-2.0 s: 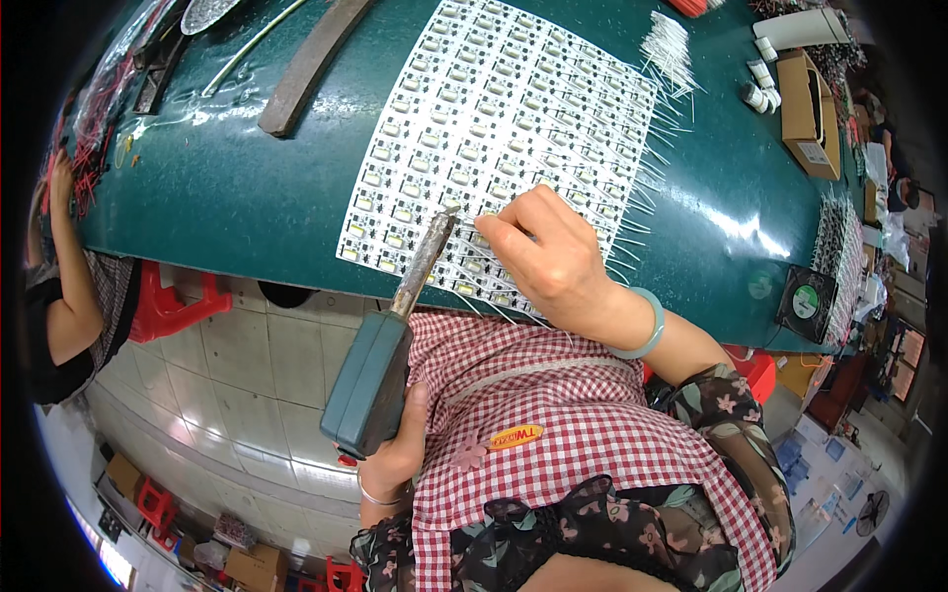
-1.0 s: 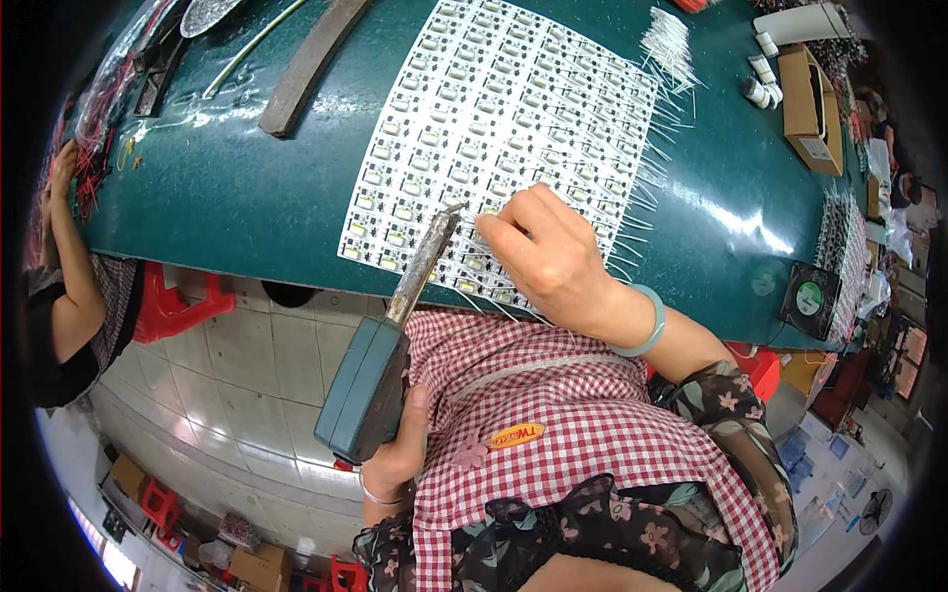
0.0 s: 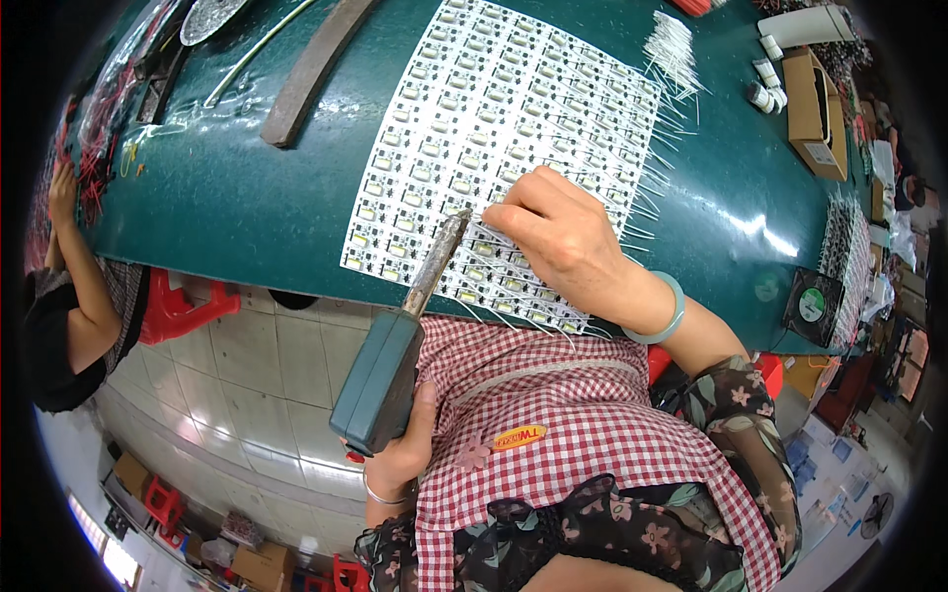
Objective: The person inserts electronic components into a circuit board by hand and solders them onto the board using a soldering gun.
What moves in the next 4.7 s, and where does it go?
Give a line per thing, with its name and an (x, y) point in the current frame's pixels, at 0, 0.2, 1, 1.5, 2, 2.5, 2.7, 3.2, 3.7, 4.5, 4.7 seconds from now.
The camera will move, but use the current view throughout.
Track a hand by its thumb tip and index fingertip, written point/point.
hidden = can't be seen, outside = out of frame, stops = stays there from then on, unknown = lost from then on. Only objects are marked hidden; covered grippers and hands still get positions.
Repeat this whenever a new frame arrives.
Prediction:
dark green soldering gun: (387, 355) (387, 353) (310, 412) (338, 365) (378, 347) (389, 343) (391, 342) (382, 350) (377, 353) (392, 346) (387, 349)
left hand: (423, 390)/(393, 356) (422, 389)/(395, 356) (369, 424)/(317, 390) (391, 398)/(346, 358) (418, 384)/(383, 349) (422, 385)/(397, 349) (422, 383)/(400, 354) (416, 386)/(389, 355) (414, 390)/(382, 353) (424, 377)/(406, 367) (418, 385)/(399, 361)

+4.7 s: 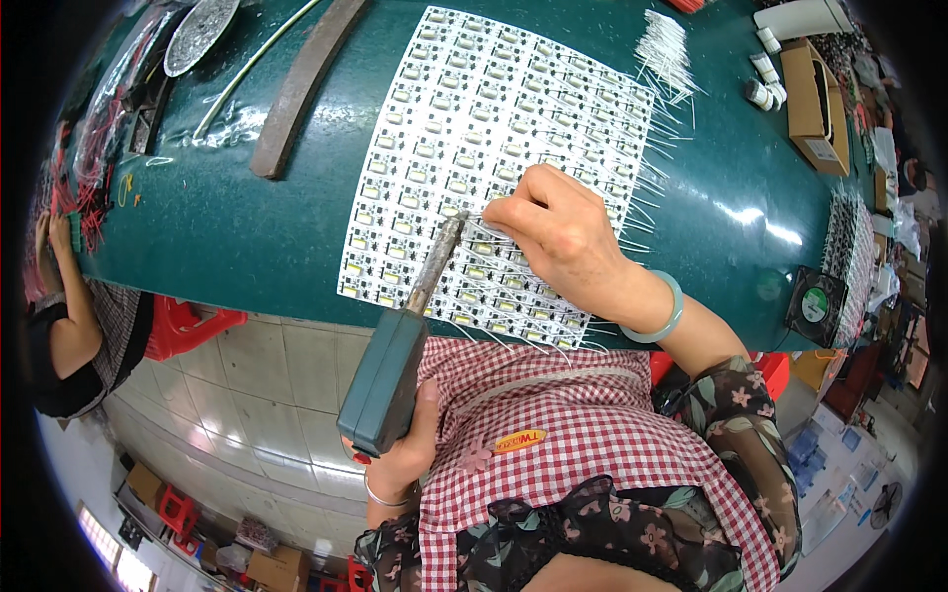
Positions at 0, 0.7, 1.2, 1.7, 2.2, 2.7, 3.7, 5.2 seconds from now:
dark green soldering gun: (391, 355) (395, 356) (382, 367) (373, 361) (382, 352) (396, 346) (395, 346) (380, 354)
short white wire: hidden hidden hidden (510, 225) (488, 205) (484, 207) stops
left hand: (422, 388)/(403, 366) (419, 388)/(401, 366) (420, 400)/(386, 368) (417, 392)/(377, 355) (423, 387)/(382, 349) (432, 379)/(414, 363) (423, 381)/(403, 351) (422, 382)/(394, 356)

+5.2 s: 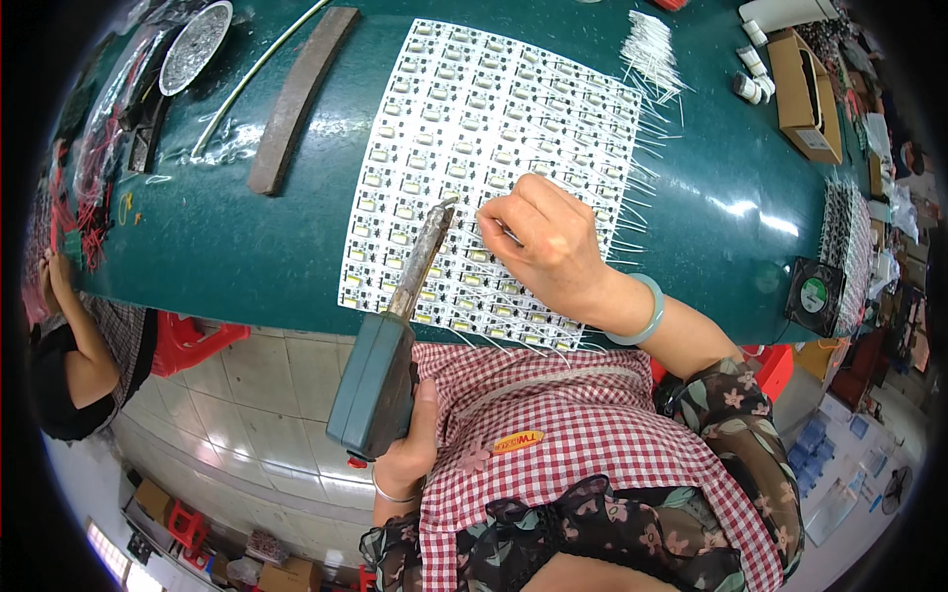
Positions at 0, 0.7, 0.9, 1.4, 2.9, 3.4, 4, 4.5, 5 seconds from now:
dark green soldering gun: (381, 360) (365, 339) (376, 337) (350, 323) (377, 355) (261, 415) (134, 479) (164, 438) (181, 411)
short white wire: hidden (447, 340) (445, 332) (469, 234) (471, 195) hidden hidden hidden hidden
left hand: (423, 386)/(394, 361) (465, 367)/(404, 320) (466, 356)/(407, 315) (424, 351)/(375, 313) (419, 377)/(391, 357) (217, 452)/(213, 443) (208, 459)/(202, 453) (214, 424)/(213, 432) (232, 401)/(247, 425)
right hand: (494, 220)/(504, 224) (458, 359)/(470, 341) (449, 351)/(458, 342) (491, 241)/(492, 235) (489, 201)/(493, 197) (627, 145)/(635, 141) (670, 105)/(678, 103) (635, 95)/(637, 91) (644, 83)/(646, 80)

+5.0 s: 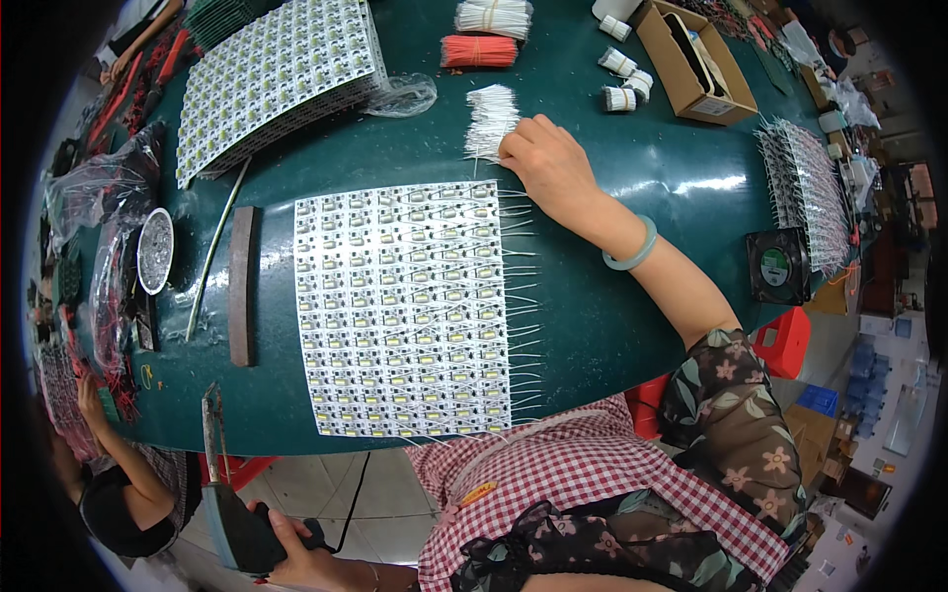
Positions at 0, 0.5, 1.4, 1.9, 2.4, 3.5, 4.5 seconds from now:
dark green soldering gun: (233, 517) (231, 515) (236, 497) (240, 503) (242, 496) (253, 485) (305, 412)
small bunch of white wires: (498, 158) (467, 159) (516, 161) (465, 163) (511, 163) (514, 134) (565, 152)
left hand: (268, 504)/(284, 521) (265, 507)/(255, 499) (270, 493)/(254, 485) (273, 498)/(256, 488) (276, 489)/(261, 483) (289, 481)/(270, 473) (346, 425)/(326, 417)
right hand: (509, 158)/(510, 154) (480, 161)/(476, 156) (524, 165)/(527, 153) (473, 165)/(474, 157) (521, 169)/(522, 156) (528, 155)/(526, 150) (588, 141)/(584, 138)

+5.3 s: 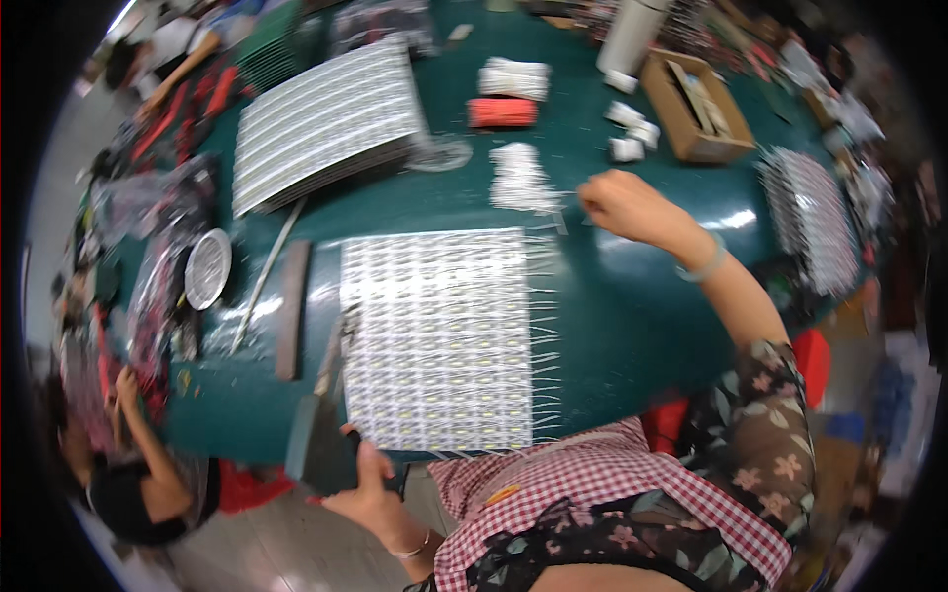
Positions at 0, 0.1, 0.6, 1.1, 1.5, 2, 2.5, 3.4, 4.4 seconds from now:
dark green soldering gun: (318, 429) (349, 420) (362, 396) (364, 398) (366, 385) (362, 351) (368, 342) (370, 338) (386, 342)
small bunch of white wires: (573, 194) (599, 216) (607, 215) (614, 206) (606, 224) (550, 213) (484, 222) (433, 242) (429, 247)
left hand: (365, 439)/(345, 427) (380, 431)/(360, 423) (399, 419)/(381, 404) (402, 425)/(380, 405) (406, 409)/(385, 396) (402, 376)/(377, 360) (406, 366)/(382, 347) (406, 359)/(383, 346) (412, 365)/(394, 353)
right hand: (601, 212)/(603, 210) (609, 216)/(614, 215) (618, 213)/(610, 206) (621, 199)/(623, 201) (610, 211)/(610, 209) (566, 219)/(557, 211) (495, 227)/(491, 220) (460, 245)/(445, 238) (456, 248)/(440, 242)

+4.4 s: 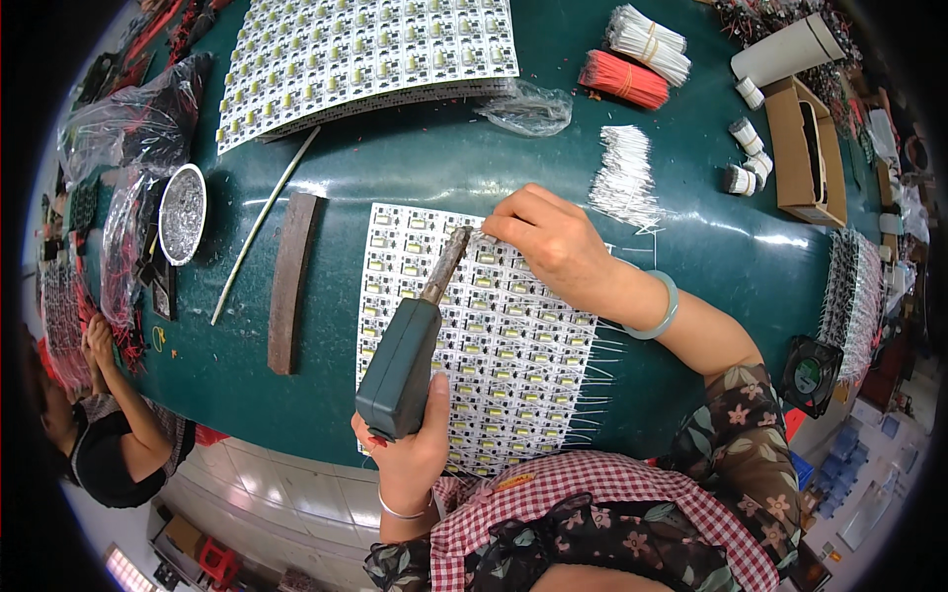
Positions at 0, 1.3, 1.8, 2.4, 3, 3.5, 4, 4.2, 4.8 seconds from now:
dark green soldering gun: (406, 349) (405, 351) (393, 362) (404, 356) (398, 361) (392, 368) (404, 368) (408, 367) (402, 376)
small bunch of white wires: (478, 229) hidden (481, 227) (475, 239) (474, 239) (476, 244) stops
left hand: (436, 383)/(415, 366) (439, 382)/(420, 371) (429, 389)/(404, 369) (431, 388)/(410, 369) (431, 389)/(411, 375) (422, 396)/(396, 372) (434, 401)/(408, 379) (442, 397)/(423, 387) (433, 403)/(414, 390)

